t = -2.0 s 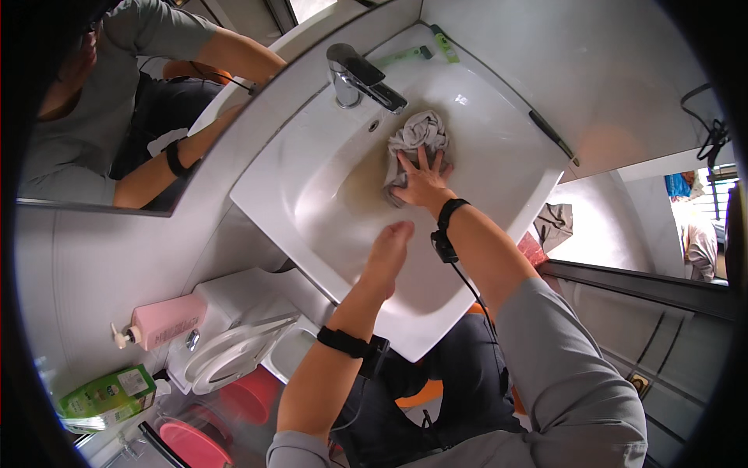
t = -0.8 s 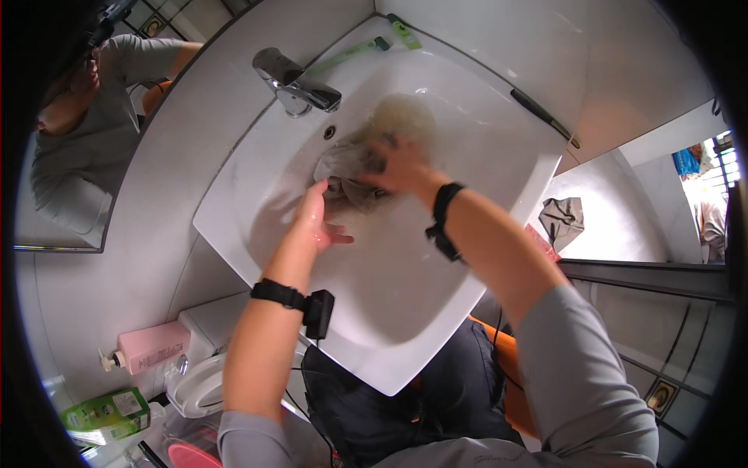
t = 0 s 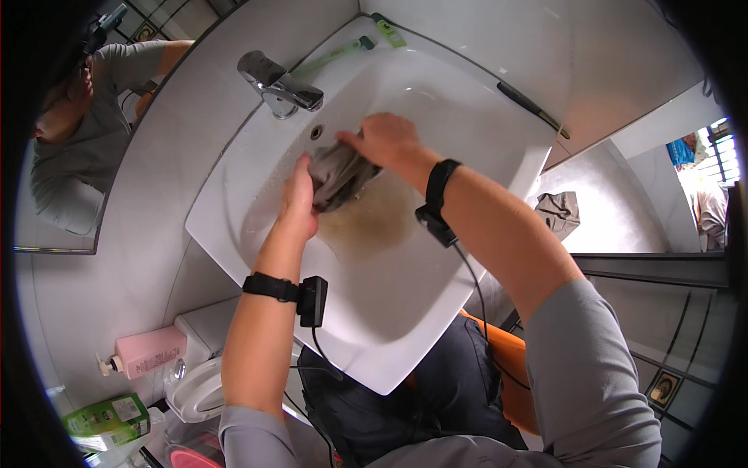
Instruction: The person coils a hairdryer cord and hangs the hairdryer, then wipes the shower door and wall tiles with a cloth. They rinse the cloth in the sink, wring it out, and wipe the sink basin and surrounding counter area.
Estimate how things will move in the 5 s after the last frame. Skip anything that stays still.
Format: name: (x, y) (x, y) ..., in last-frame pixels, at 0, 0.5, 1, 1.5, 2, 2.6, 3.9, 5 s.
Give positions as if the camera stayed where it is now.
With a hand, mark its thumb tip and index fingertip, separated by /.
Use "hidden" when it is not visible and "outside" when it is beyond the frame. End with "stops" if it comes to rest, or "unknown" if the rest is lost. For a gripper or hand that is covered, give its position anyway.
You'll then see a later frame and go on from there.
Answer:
gray cloth with black pattern: (340, 175) (318, 195) (350, 172) (341, 199) (343, 192) (325, 192) (322, 191) (335, 196)
left hand: (307, 158)/(318, 164) (302, 178)/(339, 182) (311, 176)/(325, 175) (322, 172)/(345, 195) (321, 162)/(340, 165) (312, 167)/(331, 186) (309, 162)/(334, 174) (310, 163)/(333, 180)
right hand: (343, 132)/(372, 139) (313, 202)/(323, 196) (361, 135)/(372, 135) (326, 191)/(332, 183) (342, 147)/(355, 158) (331, 192)/(334, 179) (315, 191)/(325, 193) (326, 200)/(332, 185)

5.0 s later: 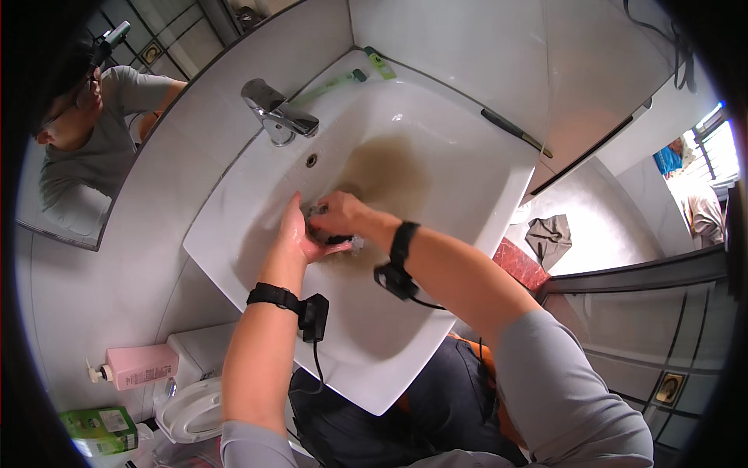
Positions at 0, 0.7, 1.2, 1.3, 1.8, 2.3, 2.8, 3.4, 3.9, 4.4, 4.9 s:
gray cloth with black pattern: (324, 225) (346, 204) (305, 241) (296, 254) (296, 265) (287, 268) (285, 268) (282, 271) stops
left hand: (300, 192)/(322, 209) (320, 181)/(339, 185) (272, 215)/(293, 228) (261, 223)/(281, 240) (255, 237)/(272, 254) (235, 251)/(261, 254) (233, 251)/(260, 249) (227, 257)/(253, 258) (224, 255)/(251, 255) (228, 261)/(253, 267) (225, 264)/(251, 264)
right hand: (315, 228)/(321, 214) (328, 181)/(333, 192) (395, 208)/(399, 184) (429, 196)/(427, 170) (436, 169)/(424, 143) (390, 214)/(387, 188) (446, 232)/(442, 187) (425, 297)/(420, 265) (415, 304)/(400, 276) (383, 200)/(369, 188) (371, 201)/(361, 195)

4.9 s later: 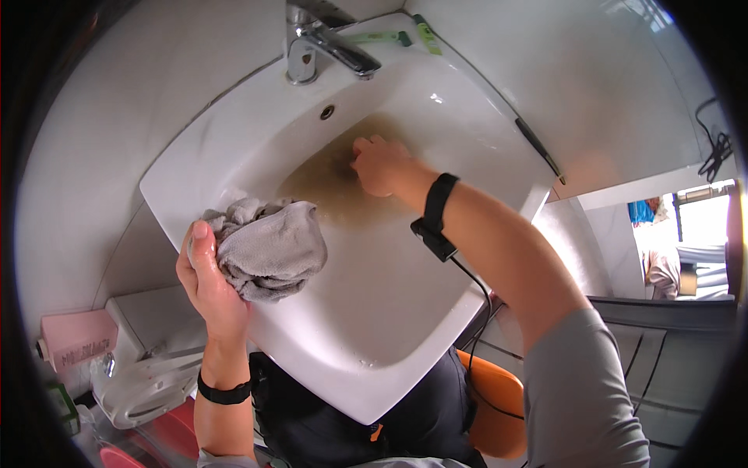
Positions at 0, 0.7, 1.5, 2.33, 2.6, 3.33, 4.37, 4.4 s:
left hand: (196, 222)/(231, 227) (194, 220)/(218, 242) (196, 223)/(224, 216) (211, 220)/(232, 242) (213, 225)/(229, 249) (200, 218)/(231, 236) (198, 227)/(225, 248) (200, 226)/(226, 248)
right hand: (372, 177)/(359, 167) (480, 210)/(479, 206) (474, 214)/(472, 211) (398, 230)/(421, 184) (385, 223)/(416, 183) (400, 230)/(404, 183) (424, 188)/(406, 156) (413, 185)/(390, 156)

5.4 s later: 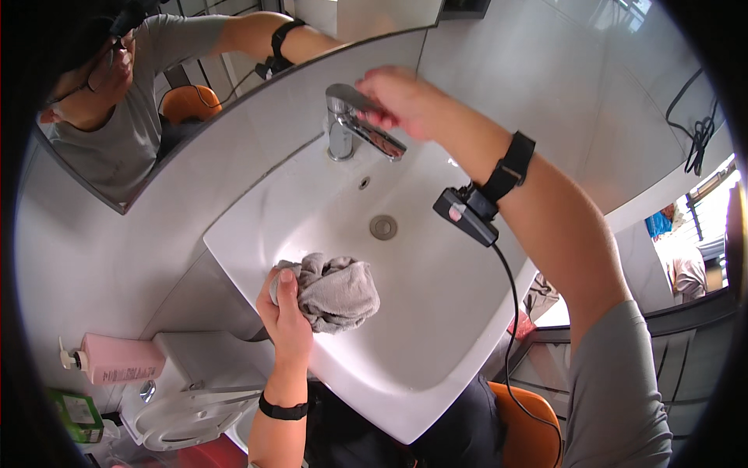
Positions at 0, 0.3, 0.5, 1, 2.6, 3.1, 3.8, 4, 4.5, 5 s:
gray cloth with black pattern: (334, 292) (334, 291) (332, 282) (370, 235) (344, 196) (349, 228) (390, 240) (406, 251) (397, 256) (359, 240)
left hand: (282, 268)/(295, 289) (281, 269)/(298, 286) (283, 250)/(300, 246) (368, 192)/(355, 206) (332, 164)/(331, 172) (308, 166)/(301, 175) (349, 170)/(353, 176) (402, 222)/(399, 191) (379, 257)/(372, 243) (320, 180)/(309, 174)
right hand: (353, 85)/(352, 92) (400, 99)/(398, 109) (380, 197)/(364, 225) (361, 213)/(368, 197) (373, 199)/(373, 193) (413, 216)/(415, 210) (429, 210)/(428, 201) (406, 215)/(397, 204) (422, 253)/(421, 238) (453, 241)/(448, 220)

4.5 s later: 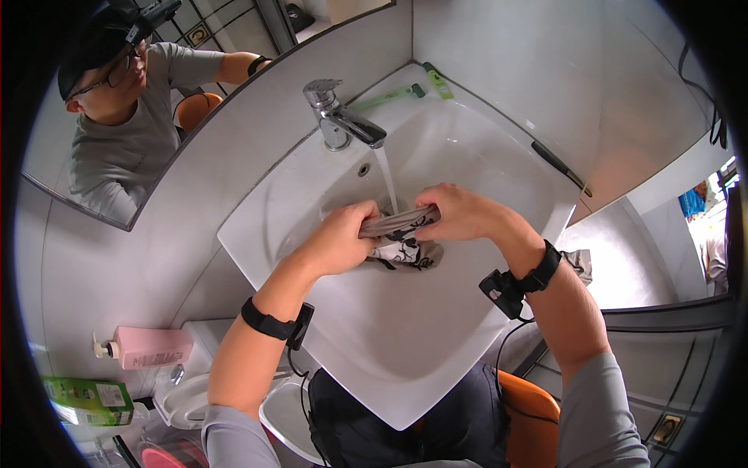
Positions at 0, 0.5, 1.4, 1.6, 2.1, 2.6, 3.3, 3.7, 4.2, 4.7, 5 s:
gray cloth with black pattern: (400, 240) (366, 225) (358, 221) (363, 220) (362, 222) (362, 221) (376, 229) (366, 224) (370, 229) (366, 225) (369, 223)
left hand: (381, 241)/(374, 228) (323, 170)/(313, 164) (319, 153)/(320, 134) (322, 172)/(327, 150) (311, 178)/(323, 157) (317, 175)/(327, 154) (329, 206)/(354, 174) (351, 160)/(354, 143) (353, 163)/(358, 141) (340, 180)/(339, 159) (347, 170)/(354, 156)
right hand: (424, 236)/(425, 220) (456, 223)/(451, 201) (486, 243)/(485, 239) stops

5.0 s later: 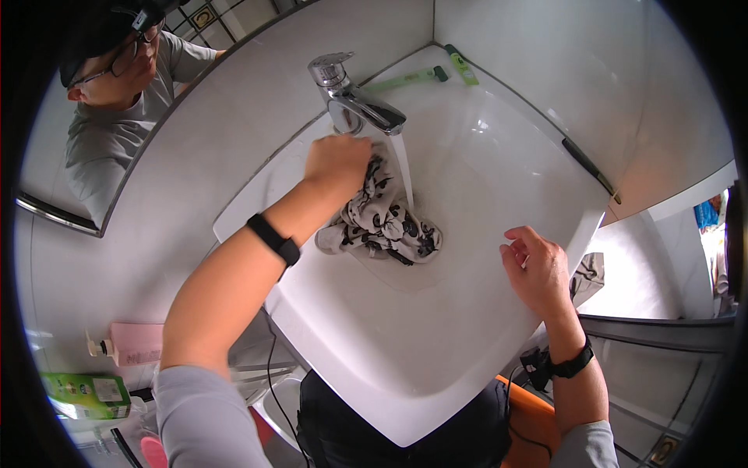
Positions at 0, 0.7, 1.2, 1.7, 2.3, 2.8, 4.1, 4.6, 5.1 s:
gray cloth with black pattern: (378, 219) (378, 214) (376, 213) (375, 213) (370, 215) (371, 209) (403, 231) (392, 255) (395, 209)
left hand: (354, 159)/(362, 144) (353, 185)/(344, 152) (361, 181)/(330, 140) (352, 193)/(332, 142) (325, 150)/(332, 129) (329, 138)/(327, 118) (388, 203)/(392, 202) (381, 252)/(378, 217) (387, 171)/(409, 192)
right hand: (510, 249)/(513, 239) (508, 251)/(512, 240) (508, 251)/(512, 240) (508, 251)/(512, 240) (508, 249)/(511, 238) (507, 250)/(510, 239) (507, 247)/(511, 235) (424, 271)/(406, 229) (395, 220)/(400, 222)

